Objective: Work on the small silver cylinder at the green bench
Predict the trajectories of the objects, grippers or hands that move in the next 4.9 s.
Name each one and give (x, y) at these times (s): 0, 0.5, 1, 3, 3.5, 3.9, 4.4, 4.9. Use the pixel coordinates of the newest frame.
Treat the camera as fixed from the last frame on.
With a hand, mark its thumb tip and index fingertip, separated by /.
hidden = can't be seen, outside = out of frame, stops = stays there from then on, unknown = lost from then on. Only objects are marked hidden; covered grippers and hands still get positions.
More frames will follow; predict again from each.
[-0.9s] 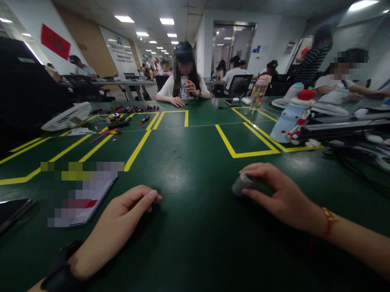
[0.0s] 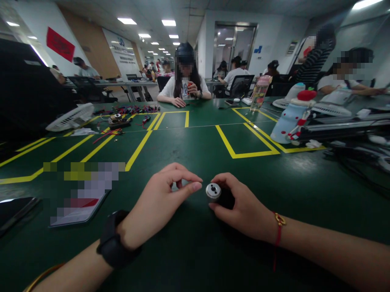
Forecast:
small silver cylindrical motor: (213, 193) (239, 179) (334, 167) (334, 167) (334, 167) (333, 169) (214, 196) (211, 194)
tiny metal pinion gear: (202, 182) (202, 201) (202, 201) hidden hidden hidden hidden hidden
left hand: (202, 186)/(204, 186) (191, 200)/(194, 190) (148, 188)/(150, 188) (153, 196)/(155, 195) (152, 196)/(155, 194) (153, 197)/(154, 195) (153, 192)/(153, 194) (211, 189)/(217, 188)
right hand: (214, 206)/(211, 187) (239, 187)/(241, 170) (314, 169)/(335, 149) unknown

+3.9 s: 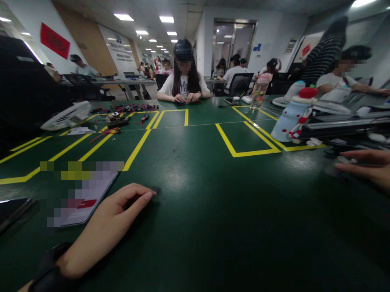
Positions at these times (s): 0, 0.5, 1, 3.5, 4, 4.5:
small silver cylindrical motor: (337, 166) (217, 196) (214, 194) (336, 165) stops
left hand: (153, 196)/(154, 195) (153, 192)/(153, 193) (213, 188)/(219, 187) (153, 195)/(154, 196) stops
right hand: (337, 161)/(347, 155) (226, 202)/(216, 186) (212, 210)/(213, 184) unknown

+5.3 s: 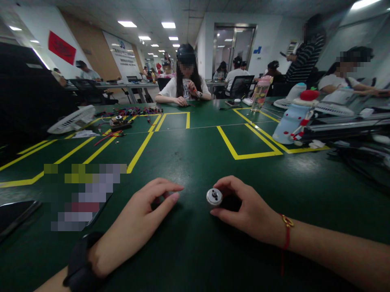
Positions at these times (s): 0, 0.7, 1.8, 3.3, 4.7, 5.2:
small silver cylindrical motor: (214, 198) (219, 196) (350, 171) (350, 171) (350, 171) (344, 169)
tiny metal pinion gear: (214, 195) (203, 178) (209, 207) hidden hidden hidden
left hand: (180, 195)/(185, 188) (204, 183)/(205, 185) (149, 192)/(154, 195) (151, 194)/(153, 199) (150, 195)/(152, 200) (154, 194)/(154, 200)
right hand: (216, 215)/(214, 189) (218, 210)/(212, 187) (328, 168)/(347, 149) unknown

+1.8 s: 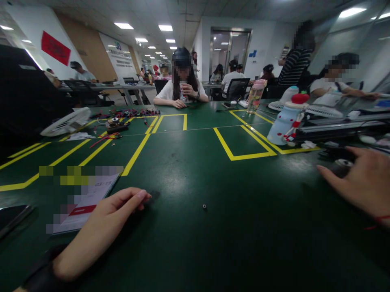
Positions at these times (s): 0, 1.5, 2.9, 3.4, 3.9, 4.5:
small silver cylindrical motor: (339, 169) (339, 169) (339, 169) (333, 168) (330, 167) (216, 196)
tiny metal pinion gear: (205, 207) hidden hidden hidden hidden (217, 193)
left hand: (146, 193)/(150, 197) (147, 195)/(149, 201) (147, 196)/(148, 201) (150, 195)/(150, 202) (146, 196)/(149, 202) (190, 200)/(194, 202)

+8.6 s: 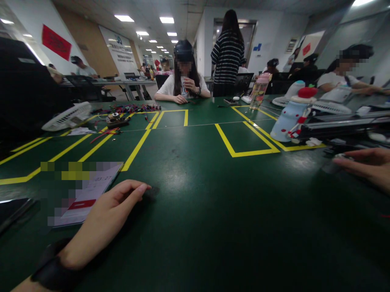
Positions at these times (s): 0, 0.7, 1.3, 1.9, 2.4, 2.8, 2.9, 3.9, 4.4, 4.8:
small silver cylindrical motor: (334, 165) (257, 171) (214, 188) (215, 189) (289, 158) (323, 163) (330, 164) stops
tiny metal pinion gear: hidden hidden (215, 183) (205, 197) (205, 196) (205, 196) (205, 196) hidden hidden hidden
left hand: (148, 188)/(149, 190) (151, 187)/(152, 189) (187, 187)/(193, 180) (203, 195)/(205, 196) (151, 187)/(154, 186) (149, 190)/(151, 192) (148, 190)/(151, 192) (152, 192)/(154, 196) (151, 193)/(152, 196) (150, 194)/(151, 196)
right hand: (334, 160)/(348, 159) (259, 180)/(261, 162) (213, 205)/(215, 169) (215, 203)/(212, 178) (284, 164)/(289, 148) (294, 169)/(304, 145) (255, 184)/(251, 167) (337, 158)/(345, 155) (339, 159)/(345, 156) (341, 157)/(346, 156)

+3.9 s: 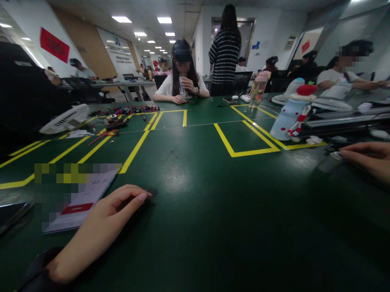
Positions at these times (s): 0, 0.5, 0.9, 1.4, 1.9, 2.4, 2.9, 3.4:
small silver cylindrical motor: (330, 161) (330, 161) (330, 161) (332, 162) (219, 192) (211, 192) (213, 191) (330, 162)
left hand: (149, 194)/(151, 198) (148, 196)/(150, 198) (147, 197)/(149, 199) (148, 198)/(149, 198) (152, 197)/(155, 197) (211, 188)/(217, 188) (208, 199)/(208, 199) (151, 191)/(152, 188)
right hand: (338, 156)/(345, 152) (339, 157)/(346, 154) (342, 155)/(346, 153) (331, 164)/(341, 156) (226, 200)/(222, 183) (211, 208)/(210, 176) (212, 203)/(209, 183) (319, 162)/(332, 156)

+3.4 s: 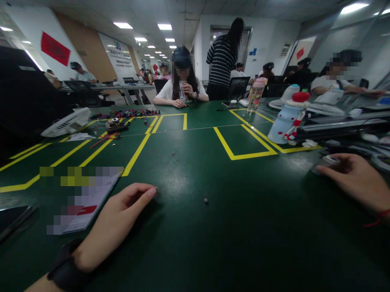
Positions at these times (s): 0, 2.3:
left hand: (154, 193)/(155, 191) (161, 198)/(162, 199)

